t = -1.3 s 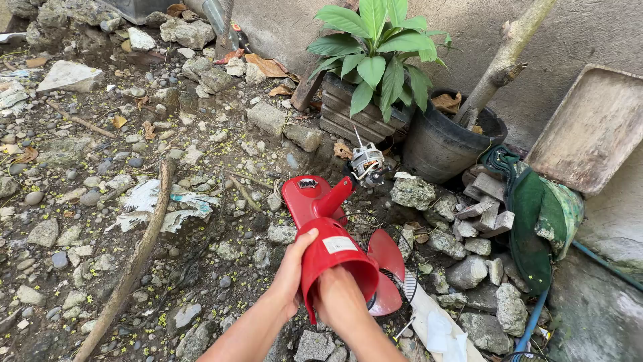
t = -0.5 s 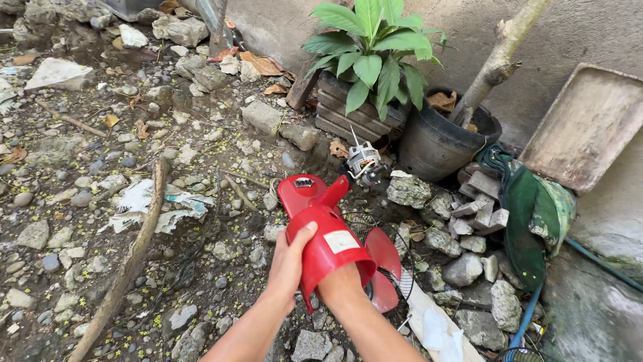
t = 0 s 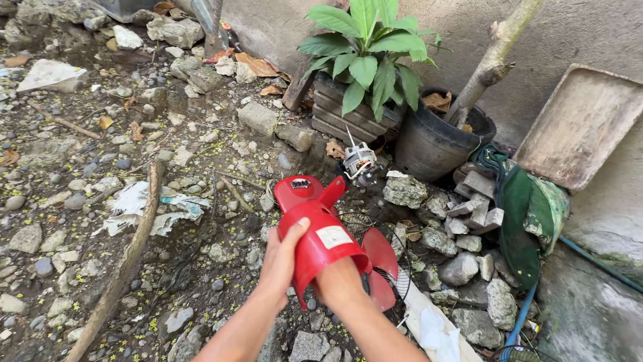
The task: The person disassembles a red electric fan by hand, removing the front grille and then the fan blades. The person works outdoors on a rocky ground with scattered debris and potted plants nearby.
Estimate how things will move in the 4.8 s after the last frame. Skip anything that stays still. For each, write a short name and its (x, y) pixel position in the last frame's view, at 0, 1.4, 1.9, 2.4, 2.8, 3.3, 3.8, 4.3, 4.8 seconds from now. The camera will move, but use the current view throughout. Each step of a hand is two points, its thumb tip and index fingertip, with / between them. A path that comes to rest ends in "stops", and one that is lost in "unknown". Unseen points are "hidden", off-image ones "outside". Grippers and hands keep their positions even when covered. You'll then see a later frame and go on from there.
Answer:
left hand: (302, 221)/(296, 224) (305, 219)/(294, 226) (298, 226)/(312, 233) (274, 216)/(298, 223) (281, 221)/(303, 222) (292, 221)/(317, 226) (291, 220)/(314, 225) (285, 219)/(306, 226) (286, 215)/(307, 220)
right hand: (308, 268)/(305, 247) (323, 282)/(316, 267) (316, 268)/(313, 248) (312, 276)/(307, 263) (304, 279)/(304, 263) (312, 271)/(311, 253) (313, 280)/(312, 260) (324, 301)/(316, 299) (315, 263)/(317, 240)

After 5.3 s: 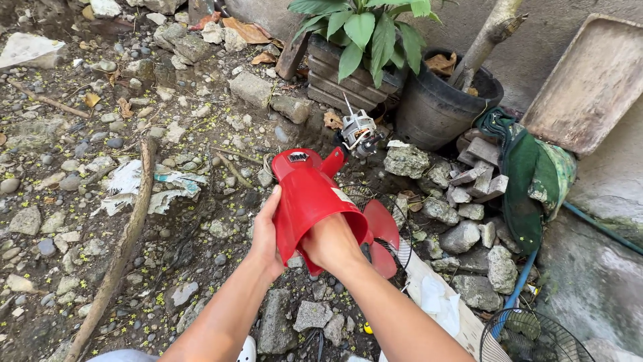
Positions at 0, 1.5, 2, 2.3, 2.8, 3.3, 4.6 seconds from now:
red plastic motor cover: (313, 208) (310, 217) (303, 215) (320, 222) (332, 234) (322, 224) (321, 232)
left hand: (277, 190)/(299, 196) (272, 189)/(295, 197) (263, 187)/(287, 192) (285, 199)/(308, 208) (298, 204)/(320, 213) (281, 202)/(305, 204) (285, 209)/(298, 216)
right hand: (299, 230)/(298, 213) (318, 273)/(313, 271) (325, 267)/(322, 267) (303, 245)/(303, 238) (309, 233)/(313, 218) (310, 253)/(302, 232) (301, 262)/(298, 246)

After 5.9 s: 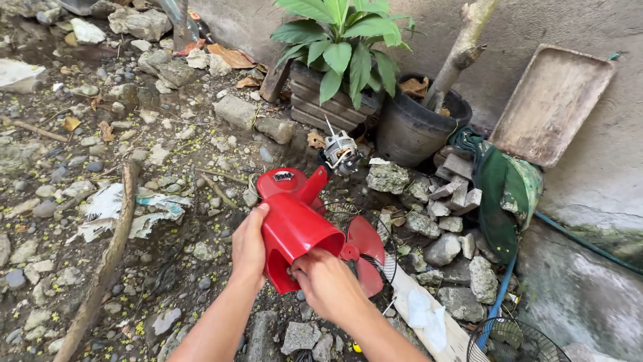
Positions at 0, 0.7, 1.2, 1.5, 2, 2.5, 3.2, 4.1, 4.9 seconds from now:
red plastic motor cover: (297, 233) (311, 248) (330, 233) (291, 222) (318, 244) (311, 235) (295, 234) (308, 235) (298, 232)
left hand: (261, 207)/(274, 213) (277, 220)/(293, 233) (300, 227)/(305, 221) (250, 201)/(275, 197) (281, 229)/(303, 230) (282, 217)/(279, 217) (265, 211)/(272, 223) (274, 220)/(286, 222) (255, 216)/(280, 216)
right hand: (303, 275)/(301, 270) (292, 279)/(289, 270) (304, 241)/(304, 233) (284, 287)/(284, 284) (292, 257)/(293, 254) (301, 252)/(295, 242) (299, 243)/(295, 230) (300, 240)/(298, 236) (297, 236)/(298, 227)

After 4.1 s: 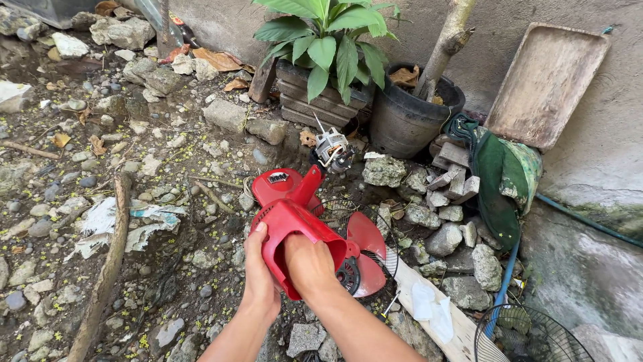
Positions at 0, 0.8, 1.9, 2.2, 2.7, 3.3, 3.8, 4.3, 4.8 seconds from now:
red plastic motor cover: (296, 239) (286, 237) (283, 235) (280, 231) (278, 232) (300, 233) (307, 256) (307, 260) (284, 247)
small gray cleaning rag: hidden (273, 238) (319, 236) (324, 236) (306, 231) hidden hidden hidden hidden
left hand: (259, 228)/(274, 227) (239, 225)/(267, 222) (232, 220)/(279, 218) (226, 219)/(271, 213) (227, 225)/(277, 215) (266, 233)/(271, 236) (268, 219)/(293, 227) (260, 230)/(288, 225) (228, 218)/(267, 209)
right hand: (290, 245)/(288, 240) (285, 241)/(286, 232) (329, 241)/(321, 228) (336, 243)/(328, 230) (317, 232)/(312, 229) (302, 213)/(297, 208) (281, 248)/(282, 237) (277, 236)/(275, 229) (267, 252)/(261, 248)

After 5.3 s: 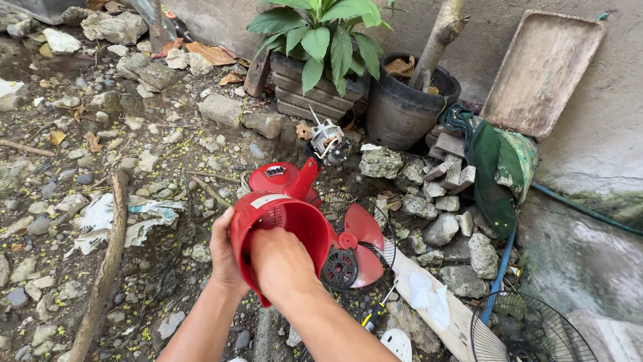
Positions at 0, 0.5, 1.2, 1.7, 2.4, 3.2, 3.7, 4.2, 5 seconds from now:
red plastic motor cover: (280, 239) (289, 240) (296, 246) (294, 242) (297, 245) (298, 252) (297, 247) stops
left hand: (227, 207)/(263, 203) (240, 211)/(271, 209) (253, 211)/(281, 212) (250, 212)/(274, 210) (257, 214)/(275, 213) (256, 216)/(284, 216) (254, 213)/(281, 211) (257, 214)/(284, 214) (250, 212)/(282, 208)
right hand: (261, 252)/(260, 251) (261, 243)/(257, 240) (278, 258)/(268, 244) (283, 259)/(279, 247) (296, 262)/(286, 246) (292, 275)/(277, 259) (290, 271)/(278, 252) (306, 269)/(294, 256) (273, 252)/(269, 237)

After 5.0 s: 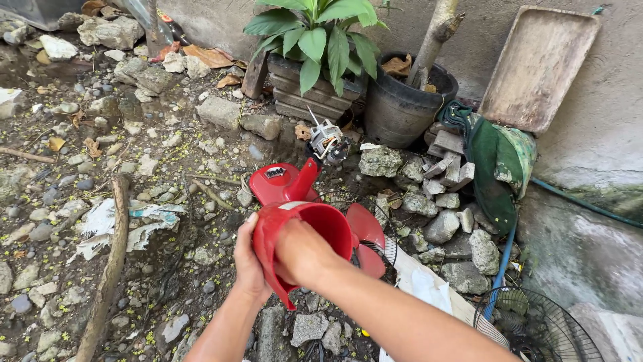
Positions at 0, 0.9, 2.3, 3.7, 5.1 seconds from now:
left hand: (251, 216)/(283, 211) (248, 213)/(273, 209) (255, 210)/(280, 207) (252, 219)/(271, 218) (258, 234)/(280, 220)
right hand: (275, 256)/(271, 241) (300, 257)/(290, 239) (306, 237)/(302, 234) (293, 239)/(286, 232) (291, 242)/(281, 232)

